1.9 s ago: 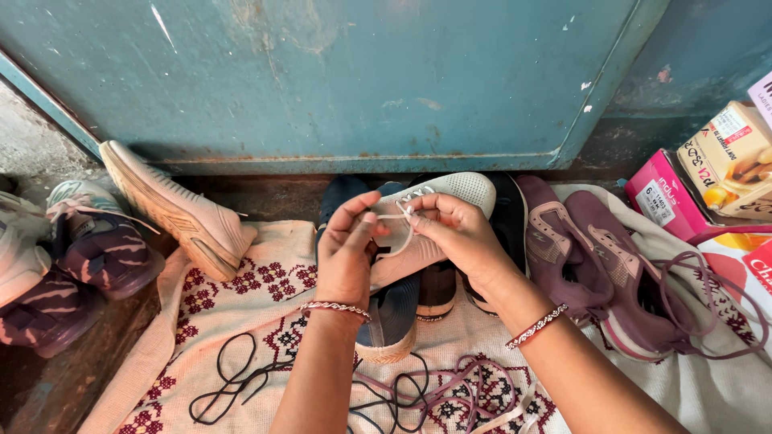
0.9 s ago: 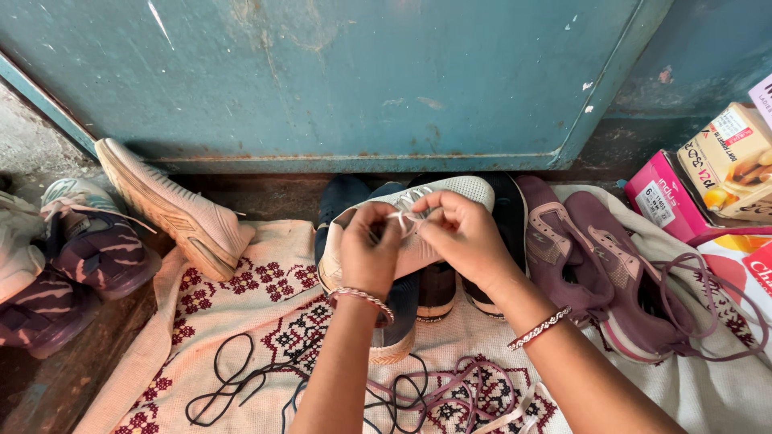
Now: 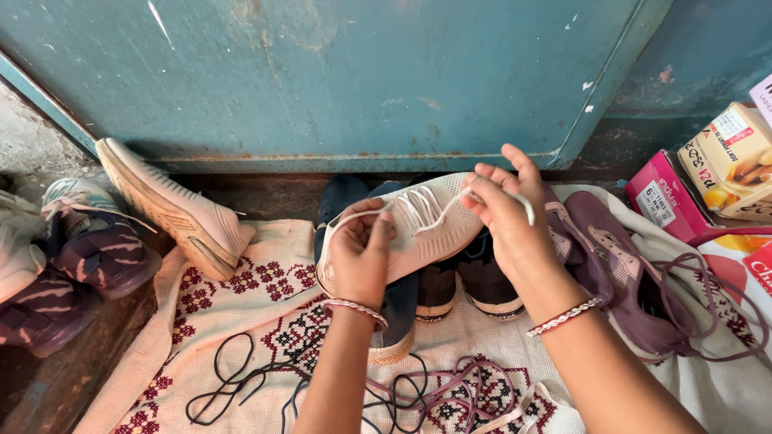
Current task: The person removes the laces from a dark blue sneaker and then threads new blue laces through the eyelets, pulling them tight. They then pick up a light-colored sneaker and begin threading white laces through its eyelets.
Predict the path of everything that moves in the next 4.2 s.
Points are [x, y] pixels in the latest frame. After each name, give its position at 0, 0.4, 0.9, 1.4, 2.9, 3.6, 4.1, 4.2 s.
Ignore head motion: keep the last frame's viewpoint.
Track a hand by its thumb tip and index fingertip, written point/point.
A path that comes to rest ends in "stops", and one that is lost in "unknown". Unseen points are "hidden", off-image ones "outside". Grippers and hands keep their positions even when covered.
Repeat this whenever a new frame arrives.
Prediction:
left hand: [388, 212]/[386, 204] [409, 238]/[393, 222] [412, 242]/[406, 235] [404, 249]/[379, 224] [395, 223]/[399, 223] [399, 224]/[402, 228] [401, 229]/[405, 230] [404, 230]/[407, 231]
right hand: [475, 180]/[505, 149] [480, 174]/[497, 151] [415, 219]/[418, 209] [425, 218]/[432, 212] [426, 209]/[426, 215] [457, 189]/[450, 195] [422, 203]/[420, 185] [418, 209]/[415, 196]

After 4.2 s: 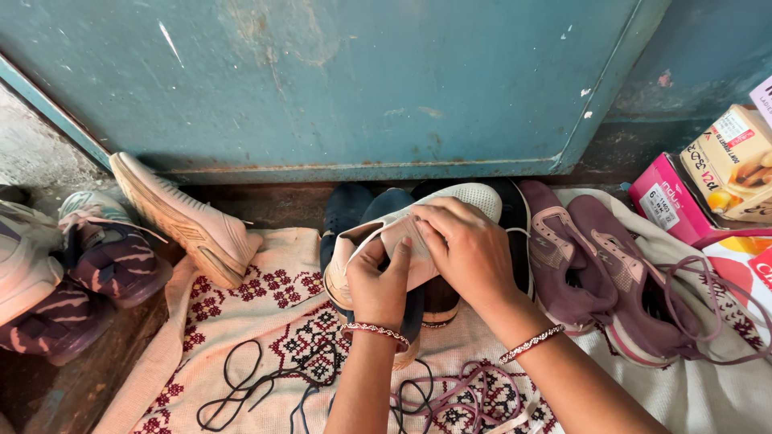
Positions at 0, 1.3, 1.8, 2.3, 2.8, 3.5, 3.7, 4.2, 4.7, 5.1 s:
white shoelace: [416, 217] [425, 233] [438, 229] [438, 228] [428, 232] stops
left hand: [407, 241]/[410, 242] [409, 244]/[414, 249] [411, 245]/[417, 246] [410, 244]/[416, 252] [411, 245]/[417, 247] [410, 242]/[415, 242] [406, 240]/[409, 232] [399, 210]/[391, 220] [402, 215]/[403, 216] [403, 213]/[393, 223]
right hand: [420, 221]/[418, 208] [427, 222]/[430, 214] [476, 193]/[474, 192] [473, 198]/[466, 181] [430, 218]/[431, 210] [443, 212]/[440, 210] [434, 220]/[430, 212] [431, 230]/[432, 224] [430, 225]/[433, 220] [434, 229]/[436, 228]

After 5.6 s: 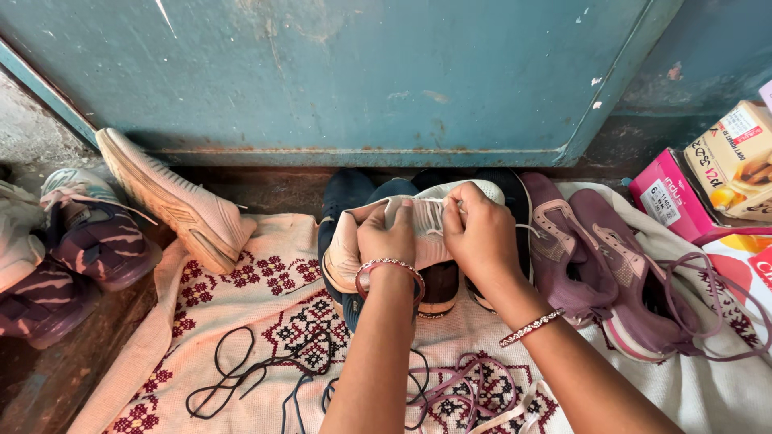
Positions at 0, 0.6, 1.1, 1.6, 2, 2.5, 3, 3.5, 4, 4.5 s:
white shoelace: [434, 216] [433, 216] [433, 212] [439, 204] [425, 205] [413, 209] [423, 204] [425, 205] [443, 207] [430, 203]
left hand: [407, 201]/[405, 204] [407, 202]/[390, 206] [399, 210]/[376, 200] [407, 221]/[401, 201] [407, 220]/[405, 204] [407, 212]/[397, 203] [406, 207]/[402, 210] [415, 235]/[410, 219] [422, 237]/[414, 214] [418, 236]/[413, 225]
right hand: [445, 200]/[452, 201] [442, 205]/[440, 208] [480, 183]/[474, 185] [459, 189]/[462, 158] [430, 230]/[435, 217] [427, 201]/[407, 202] [428, 223]/[431, 210] [429, 214]/[435, 209] [457, 195]/[462, 187] [440, 226]/[439, 217]

